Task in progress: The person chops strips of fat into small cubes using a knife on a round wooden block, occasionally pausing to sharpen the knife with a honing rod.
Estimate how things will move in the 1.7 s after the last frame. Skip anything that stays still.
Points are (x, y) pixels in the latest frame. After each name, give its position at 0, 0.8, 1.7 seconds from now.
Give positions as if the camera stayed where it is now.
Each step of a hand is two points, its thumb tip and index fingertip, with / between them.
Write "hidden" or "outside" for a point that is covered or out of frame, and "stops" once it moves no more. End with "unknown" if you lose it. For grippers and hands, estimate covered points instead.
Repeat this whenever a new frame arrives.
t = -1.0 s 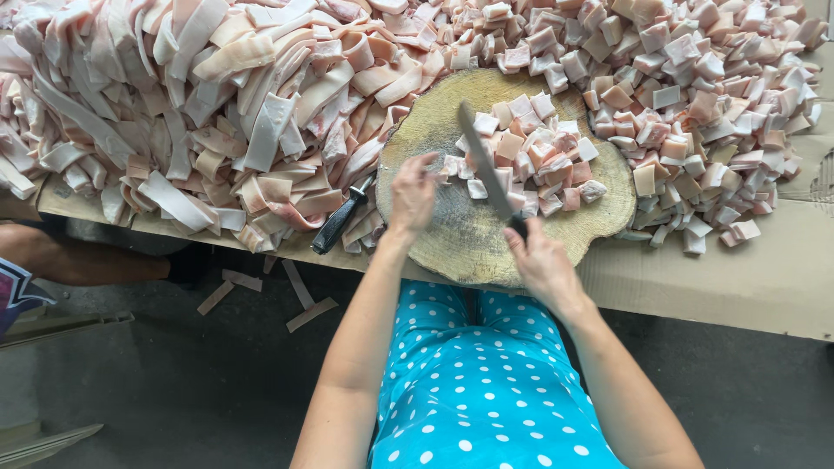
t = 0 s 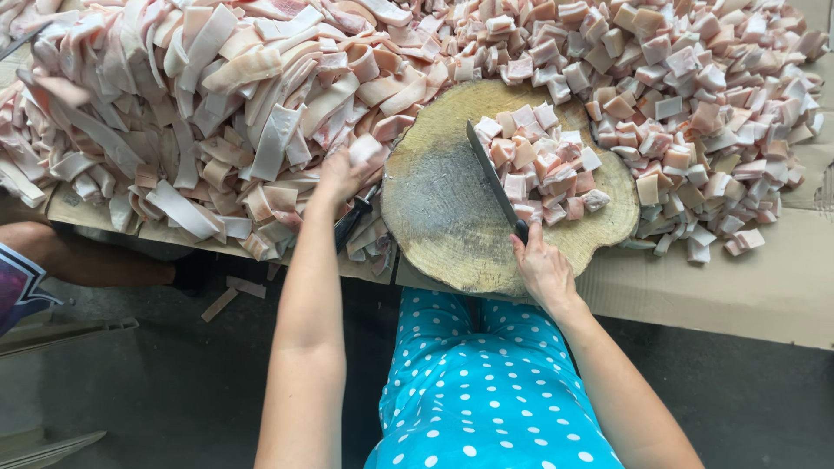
black-handled knife: (495, 182) (502, 180) (456, 196)
long strip of fat: (366, 152) (454, 97) (464, 187)
left hand: (369, 170)/(353, 163) (463, 121)/(441, 86) (397, 194)/(396, 187)
right hand: (513, 239)/(533, 232) (518, 235)/(537, 226) (488, 252)/(500, 246)

